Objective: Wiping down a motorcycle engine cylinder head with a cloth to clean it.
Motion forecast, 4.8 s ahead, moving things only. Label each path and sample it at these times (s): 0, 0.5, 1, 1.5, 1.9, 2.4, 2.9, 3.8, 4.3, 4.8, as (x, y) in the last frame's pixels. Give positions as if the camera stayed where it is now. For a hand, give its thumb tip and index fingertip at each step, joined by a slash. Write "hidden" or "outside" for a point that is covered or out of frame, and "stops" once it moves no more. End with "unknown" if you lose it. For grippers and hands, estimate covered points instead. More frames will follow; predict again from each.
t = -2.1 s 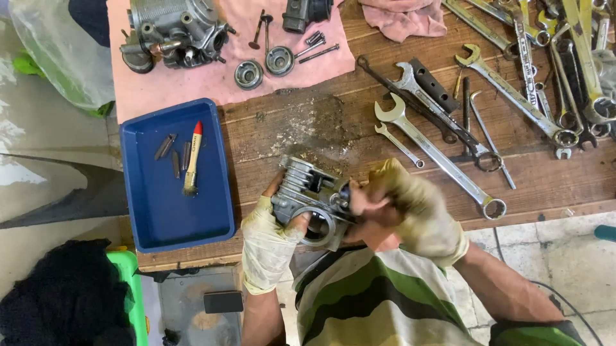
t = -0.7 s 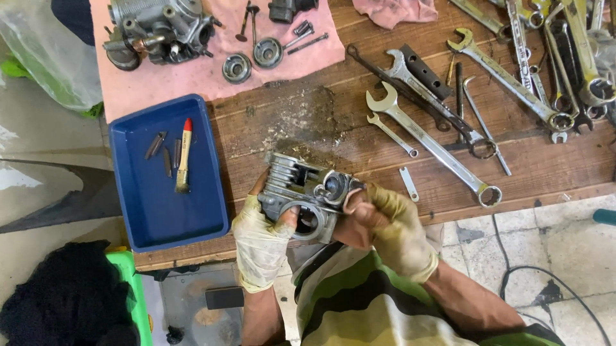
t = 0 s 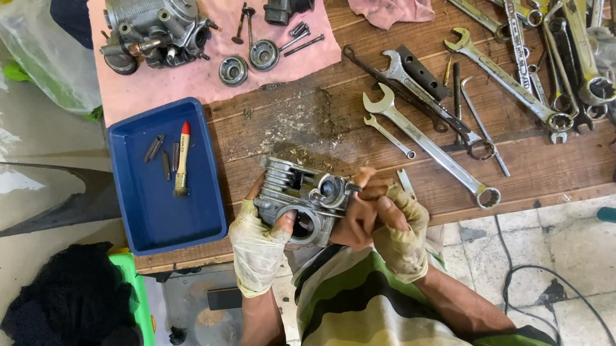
small pink wiping cloth: (358, 216) (350, 225) (352, 227) (356, 223) (370, 211) (363, 214) (353, 224) (374, 217) (355, 216) (387, 184)
right hand: (381, 194)/(369, 191) (345, 198)/(360, 175) (355, 198)/(354, 179) (372, 194)/(362, 178) (385, 179)/(386, 164) (361, 174)/(361, 167) (351, 197)/(363, 185) (378, 176)/(381, 163) (359, 202)/(336, 191) (351, 204)/(340, 202)

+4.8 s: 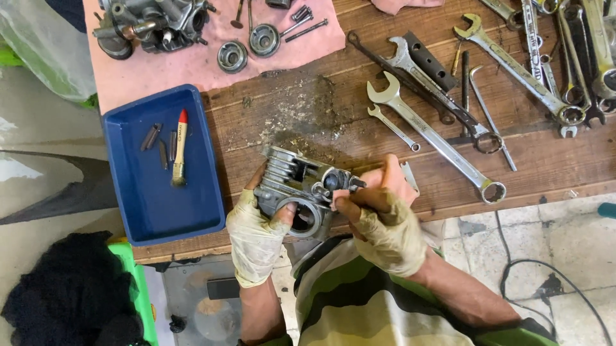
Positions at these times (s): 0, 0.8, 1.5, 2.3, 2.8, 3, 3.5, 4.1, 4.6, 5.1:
small pink wiping cloth: (391, 180) (399, 185) (361, 200) (358, 197) (361, 184) (353, 187) (343, 188) (385, 187) stops
left hand: (292, 201)/(263, 166) (291, 201)/(260, 169) (293, 204)/(262, 171) (282, 197)/(258, 171) (282, 190)/(279, 177) (281, 189)/(279, 168) (309, 251)/(244, 168) (318, 215)/(296, 170) (314, 210)/(300, 171) (315, 213)/(304, 171)
right hand: (353, 199)/(342, 197) (358, 202)/(351, 191) (349, 195)/(356, 166) (343, 187)/(344, 172) (355, 201)/(363, 180) (351, 190)/(355, 184) (348, 205)/(345, 182) (330, 219)/(316, 204) (340, 209)/(320, 219) (348, 219)/(322, 206)

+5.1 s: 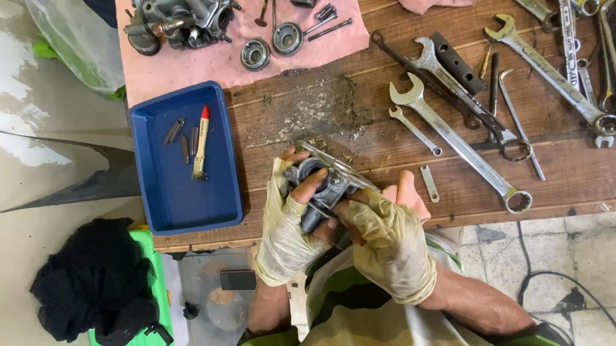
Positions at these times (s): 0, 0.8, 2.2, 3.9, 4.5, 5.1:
small pink wiping cloth: (406, 194) (404, 192) (345, 199) (407, 188) (400, 178) (404, 176)
right hand: (365, 222)/(340, 207) (357, 220)/(333, 206) (364, 197)/(349, 201) (348, 214)/(342, 203) (380, 202)/(389, 193) (368, 215)/(379, 219)

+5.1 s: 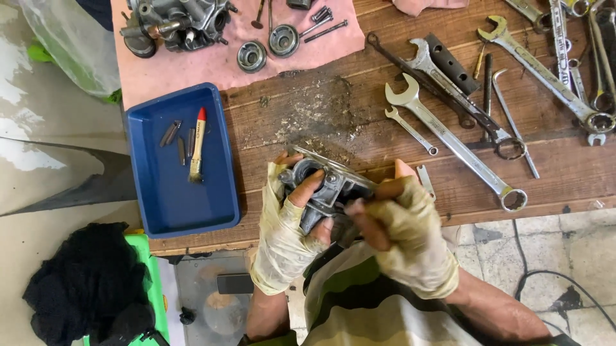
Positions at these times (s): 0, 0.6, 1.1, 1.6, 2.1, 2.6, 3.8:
small pink wiping cloth: (400, 175) (388, 212) (370, 202) (354, 212) (349, 203) (357, 202) (339, 195)
left hand: (328, 214)/(319, 173) (324, 213)/(317, 173) (327, 226)/(314, 175) (331, 209)/(315, 178) (337, 207)/(316, 162) (333, 203)/(322, 167) (330, 200)/(317, 157)
right hand: (365, 215)/(376, 218) (390, 197)/(389, 182) (351, 202)/(352, 194) (359, 222)/(341, 199) (345, 197)/(353, 191) (343, 208)/(340, 207) (355, 198)/(331, 189)

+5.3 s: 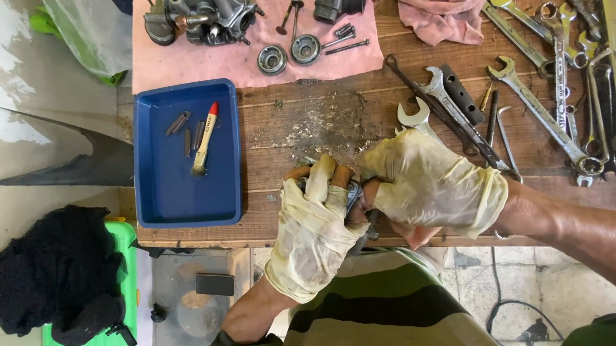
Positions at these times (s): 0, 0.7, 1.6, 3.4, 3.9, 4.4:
small pink wiping cloth: (414, 231) (386, 147) (376, 195) (414, 90) (371, 211) (374, 196)
left hand: (363, 197)/(343, 166) (347, 197)/(326, 162) (363, 204)/(336, 160) (356, 195)/(338, 162) (377, 234)/(332, 163) (368, 210)/(338, 161)
right hand: (396, 225)/(384, 220) (404, 146)/(389, 137) (368, 196)/(382, 200) (472, 88)/(440, 94) (376, 199)/(374, 201) (367, 195)/(385, 196)

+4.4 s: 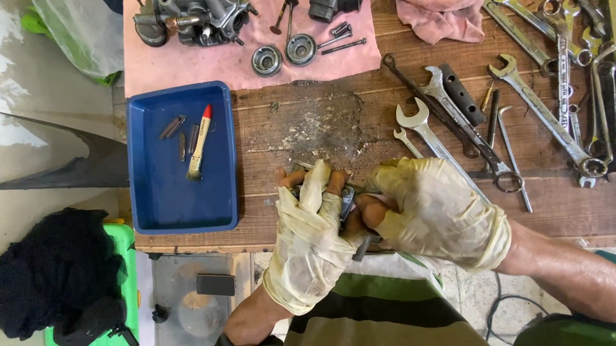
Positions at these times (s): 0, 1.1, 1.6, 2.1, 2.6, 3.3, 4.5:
finned metal cylinder head: (346, 205) (348, 207) (347, 208) (352, 205) (349, 207) (357, 205) (368, 200)
small pink wiping cloth: (371, 207) (400, 210) (372, 212) (364, 206) (366, 216) (398, 230) (444, 179)
left hand: (365, 219)/(334, 170) (356, 213)/(336, 169) (366, 221)/(340, 171) (364, 221)/(343, 173) (361, 222)/(346, 174) (367, 213)/(351, 174) (373, 198)/(361, 175)
right hand: (363, 206)/(381, 207) (401, 196)/(403, 196) (368, 211)/(392, 226) (371, 222)/(360, 208) (370, 210)/(366, 206) (372, 192)/(376, 201) (391, 209)/(390, 203)

